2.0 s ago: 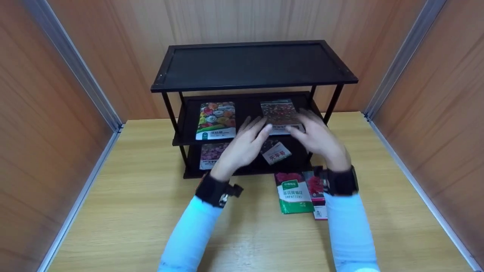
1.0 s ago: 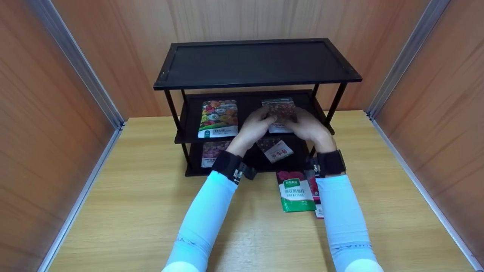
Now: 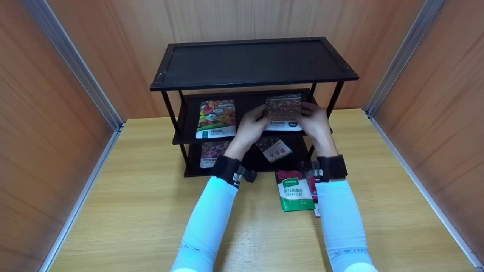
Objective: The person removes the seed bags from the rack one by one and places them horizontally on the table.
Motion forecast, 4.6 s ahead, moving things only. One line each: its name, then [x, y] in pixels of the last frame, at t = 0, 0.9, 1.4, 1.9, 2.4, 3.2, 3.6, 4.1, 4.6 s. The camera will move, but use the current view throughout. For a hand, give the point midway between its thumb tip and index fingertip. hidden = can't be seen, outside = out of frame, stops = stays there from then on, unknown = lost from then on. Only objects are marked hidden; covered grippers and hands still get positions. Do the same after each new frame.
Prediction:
pink flower seed bag with teal edge: [284, 113] [280, 115] [271, 127] [266, 139] [261, 145] [254, 158] [254, 163] [252, 165] [252, 159]
left hand: [264, 110] [261, 112] [252, 125] [246, 136] [241, 140] [238, 147] [239, 152] stops
right hand: [295, 109] [293, 112] [291, 114] [279, 121] [271, 127] [262, 139] [264, 138] [260, 145] [264, 140]

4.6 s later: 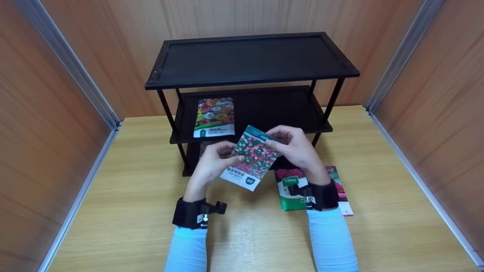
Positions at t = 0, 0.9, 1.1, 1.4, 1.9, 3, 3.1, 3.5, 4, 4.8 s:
left hand: [238, 153] [229, 154] [230, 157] [234, 157] [230, 149] [233, 154] [232, 152] [231, 151] [231, 149] [228, 146]
right hand: [262, 139] [270, 136] [269, 137] [263, 143] [272, 136] [260, 147] [260, 146] [267, 139] [264, 140] [262, 146]

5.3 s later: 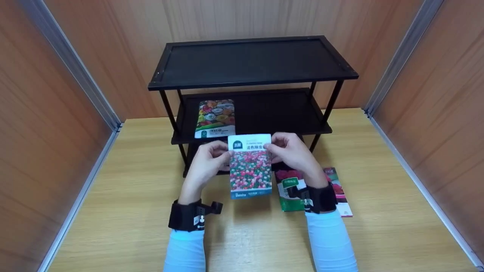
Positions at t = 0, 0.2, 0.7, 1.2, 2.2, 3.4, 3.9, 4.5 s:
pink flower seed bag with teal edge: [250, 166] [251, 177] [257, 191] [260, 196] stops
left hand: [229, 152] [230, 161] [237, 178] [240, 184] [241, 181] [242, 183] [239, 179] [217, 156]
right hand: [263, 148] [262, 158] [265, 174] [267, 180] [268, 177] [269, 178] [258, 175] [246, 157]

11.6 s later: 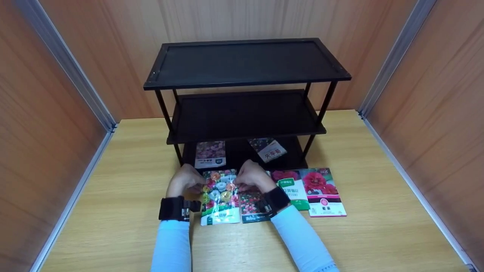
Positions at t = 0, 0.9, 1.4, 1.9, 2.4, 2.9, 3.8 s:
left hand: [202, 183] [203, 186] [203, 186] [203, 185] [205, 185] [204, 184] [218, 154]
right hand: [232, 185] [234, 187] [238, 185] [240, 184] [240, 186] [237, 186] [248, 151]

